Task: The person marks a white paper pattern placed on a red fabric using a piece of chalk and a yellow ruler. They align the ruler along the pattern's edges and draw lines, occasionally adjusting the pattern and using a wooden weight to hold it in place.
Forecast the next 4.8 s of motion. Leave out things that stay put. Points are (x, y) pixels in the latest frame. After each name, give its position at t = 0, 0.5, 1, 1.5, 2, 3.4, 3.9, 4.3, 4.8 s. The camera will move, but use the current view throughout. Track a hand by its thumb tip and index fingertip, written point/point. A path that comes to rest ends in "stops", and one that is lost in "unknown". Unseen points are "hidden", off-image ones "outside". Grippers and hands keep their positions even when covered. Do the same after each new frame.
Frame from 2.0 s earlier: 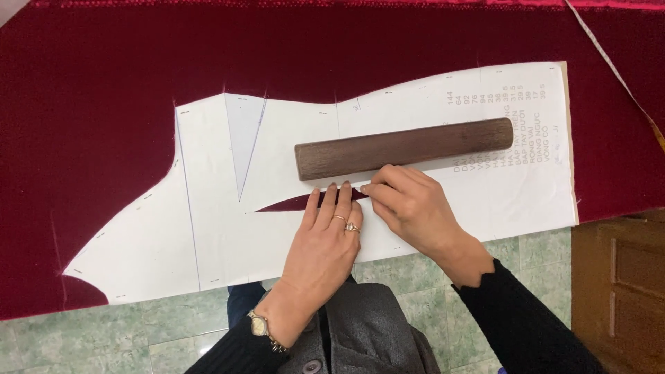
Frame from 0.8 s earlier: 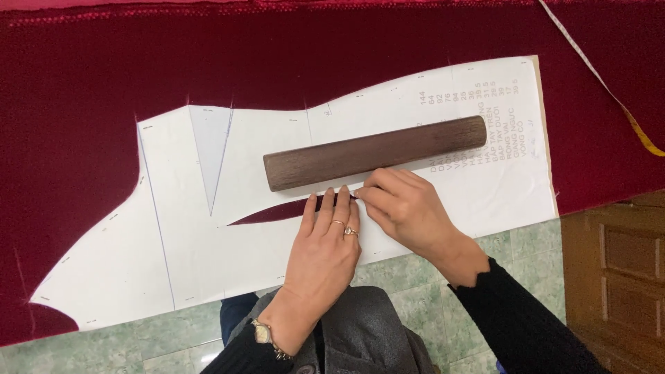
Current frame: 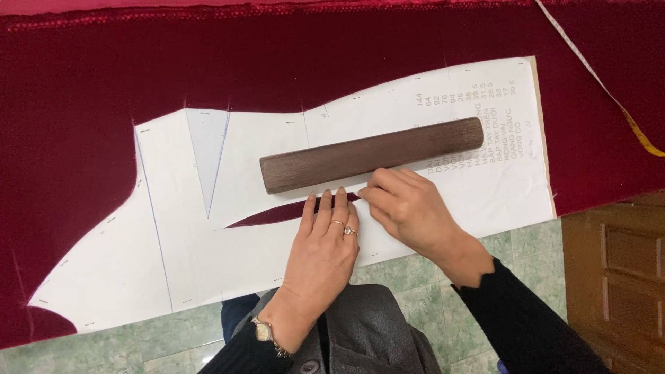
white tailor's chalk: (357, 194) (389, 189) (371, 192) (406, 187) (398, 188) (314, 202) (320, 212) (316, 209) (346, 234)
left hand: (353, 233)/(352, 204) (358, 232)/(363, 200) (370, 231)/(372, 200) (370, 231)/(372, 196) (369, 229)/(374, 195) (293, 246)/(305, 213) (293, 247)/(306, 212) (295, 245)/(308, 211) (298, 251)/(310, 215)
right hand: (370, 194)/(365, 197) (400, 190)/(395, 190) (382, 192)/(380, 196) (415, 188)/(408, 187) (408, 192)/(403, 188) (323, 211)/(319, 203) (329, 217)/(325, 213) (326, 214)/(319, 211) (349, 237)/(346, 231)

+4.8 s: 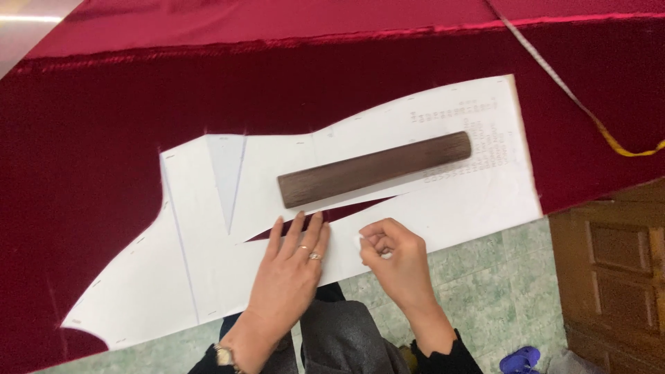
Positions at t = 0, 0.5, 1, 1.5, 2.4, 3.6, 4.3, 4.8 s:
white tailor's chalk: (359, 241) (410, 201) (453, 198) (471, 209) (494, 255) (569, 179) (530, 165) hidden
left hand: (317, 259)/(327, 225) (375, 253)/(384, 219) (382, 249)/(393, 215) (347, 263)/(352, 230) (351, 261)/(357, 239) (454, 229)/(458, 206) (435, 227)/(435, 205) (4, 224)/outside
right hand: (362, 244)/(360, 238) (417, 204)/(413, 199) (453, 200)/(452, 191) (471, 215)/(468, 207) (498, 257)/(492, 253) (574, 181)/(568, 180) (538, 165)/(532, 165) unknown

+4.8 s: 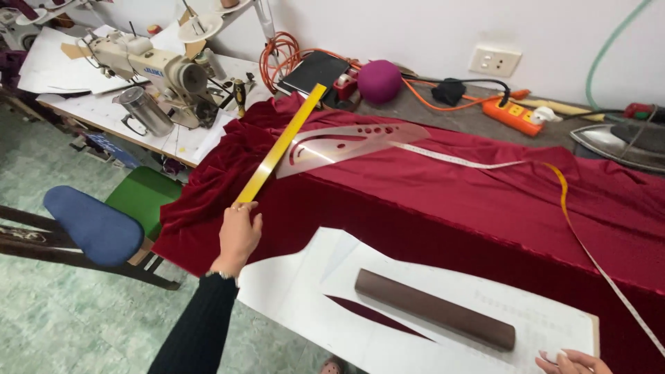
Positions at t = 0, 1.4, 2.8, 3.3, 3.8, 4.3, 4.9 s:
yellow straight ruler: (281, 148) (404, 316) (419, 358) (429, 346) (431, 352) (438, 363) (433, 358)
left hand: (260, 217)/(256, 206) (264, 338)/(281, 306) (308, 310)/(305, 309) (314, 308)/(311, 308) (316, 310)/(314, 311) (313, 304)/(314, 309) (313, 304)/(313, 308)

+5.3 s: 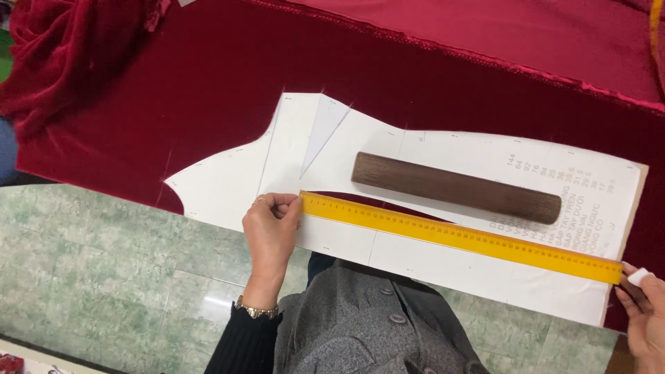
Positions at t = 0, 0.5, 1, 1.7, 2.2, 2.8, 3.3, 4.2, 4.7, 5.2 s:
white tailor's chalk: (638, 276) (636, 278) (632, 279) (635, 278) outside outside (518, 219) (320, 188) (346, 197) hidden
yellow straight ruler: (454, 237) (441, 235) (436, 233) (437, 232) (432, 233) (453, 234) (455, 236) (362, 221) (355, 215) (421, 231)
left hand: (296, 200)/(297, 204) (294, 201)/(292, 205) (294, 200)/(290, 203) (295, 198)/(291, 201) (292, 200)/(287, 203) (525, 296)/(528, 275) (343, 233)/(337, 213) (349, 232)/(341, 212) (378, 259)/(368, 219) (376, 257)/(368, 217)
right hand: (643, 275)/(637, 274) (644, 279)/(640, 280) (643, 278)/(636, 277) (642, 277)/(638, 281) outside outside (520, 221)/(521, 212) (330, 188)/(318, 184) (357, 197)/(349, 198) (471, 228)/(463, 228)

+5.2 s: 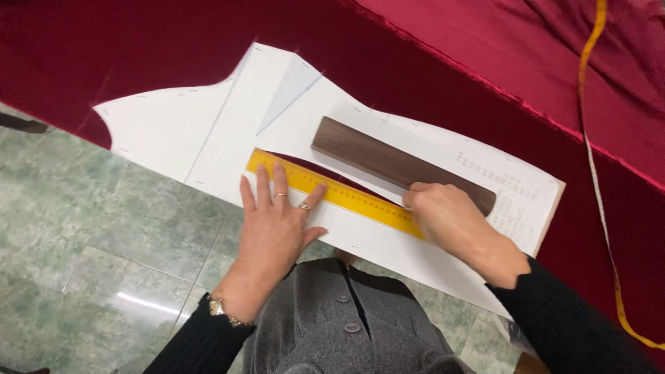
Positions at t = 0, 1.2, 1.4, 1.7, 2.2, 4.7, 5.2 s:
white tailor's chalk: hidden hidden hidden (496, 259) (521, 264) (508, 259) (504, 284)
yellow straight ruler: (372, 208) (389, 214) (386, 214) (392, 216) (400, 219) hidden hidden
left hand: (325, 229)/(323, 188) (362, 243)/(367, 208) (353, 235)/(360, 205) (300, 201)/(307, 173) (300, 197)/(312, 171) unknown
right hand: (419, 212)/(411, 212) (424, 215)/(415, 212) (470, 233)/(463, 226) (504, 264)/(499, 250) (530, 268)/(528, 256) (521, 265)/(519, 258) (512, 292)/(513, 286)

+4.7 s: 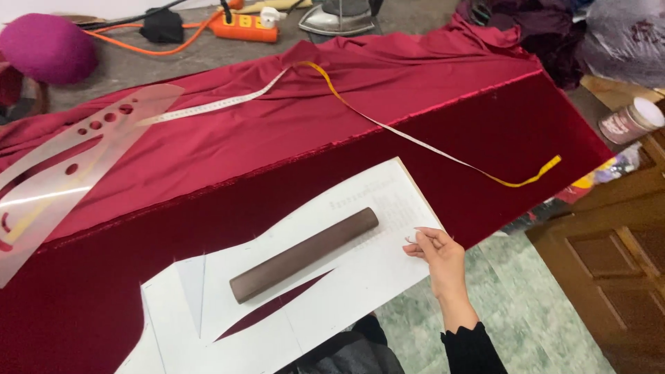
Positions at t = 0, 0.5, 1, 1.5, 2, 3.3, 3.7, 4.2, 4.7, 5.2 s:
white tailor's chalk: (412, 238) (428, 250) (440, 261) (429, 272) (417, 289) (416, 288) (416, 287) (412, 287) (410, 290) (438, 279)
right hand: (420, 235)/(417, 230) (435, 251)/(433, 245) (440, 264)/(440, 257) (427, 275)/(432, 266) (416, 289)/(419, 286) (417, 290)/(419, 285) (418, 289)/(420, 284) (414, 289)/(413, 284) (413, 292)/(412, 291) (441, 282)/(439, 272)

